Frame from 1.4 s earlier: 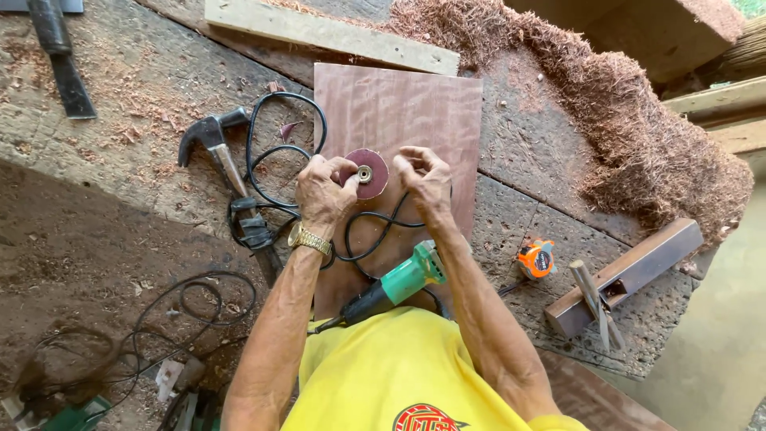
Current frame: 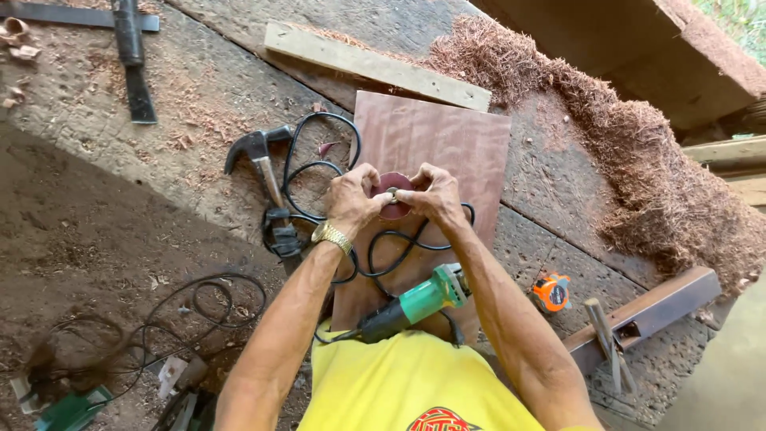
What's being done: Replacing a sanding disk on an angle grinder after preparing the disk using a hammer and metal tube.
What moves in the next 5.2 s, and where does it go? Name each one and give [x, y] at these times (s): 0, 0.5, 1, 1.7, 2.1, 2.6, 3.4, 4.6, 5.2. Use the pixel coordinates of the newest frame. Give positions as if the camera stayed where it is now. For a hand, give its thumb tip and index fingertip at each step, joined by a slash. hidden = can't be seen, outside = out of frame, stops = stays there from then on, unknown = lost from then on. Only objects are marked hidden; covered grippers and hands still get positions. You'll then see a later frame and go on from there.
claw hammer: [274, 198] [298, 229] [286, 244] [426, 268] [429, 264] [426, 273] [431, 279] [426, 284] [429, 287]
maroon sanding disk: [393, 196] [398, 218] [403, 213] [408, 208] [409, 205] [409, 210] [411, 207] [406, 217] [411, 210]
short metal tube: [393, 194] [398, 218] [404, 212] [409, 207] [411, 204] [411, 212] [412, 206] [408, 218] [412, 211]
left hand: [392, 199]/[378, 188] [426, 259]/[398, 233] unknown
right hand: [399, 194]/[411, 185] [279, 230]/[288, 185] [261, 223]/[274, 211] [424, 251]/[428, 224] [427, 254]/[434, 226] [426, 257]/[436, 230] [428, 265]/[439, 237] [422, 266]/[434, 238] [423, 272]/[429, 249]

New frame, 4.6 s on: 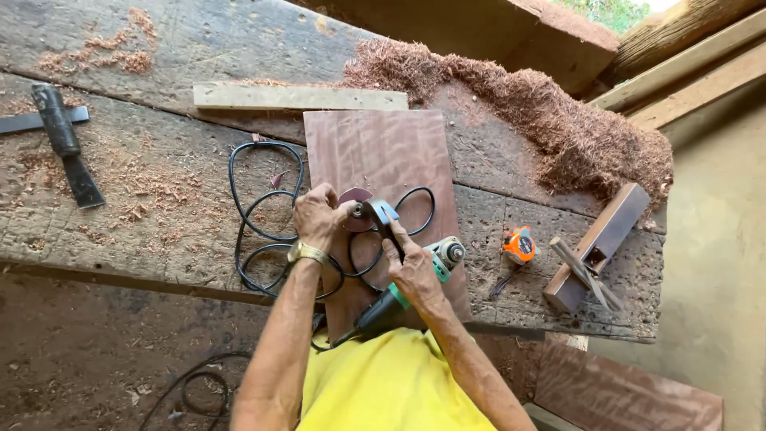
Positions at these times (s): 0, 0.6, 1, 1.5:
left hand: [356, 204]/[336, 207] [356, 199]/[344, 185] stops

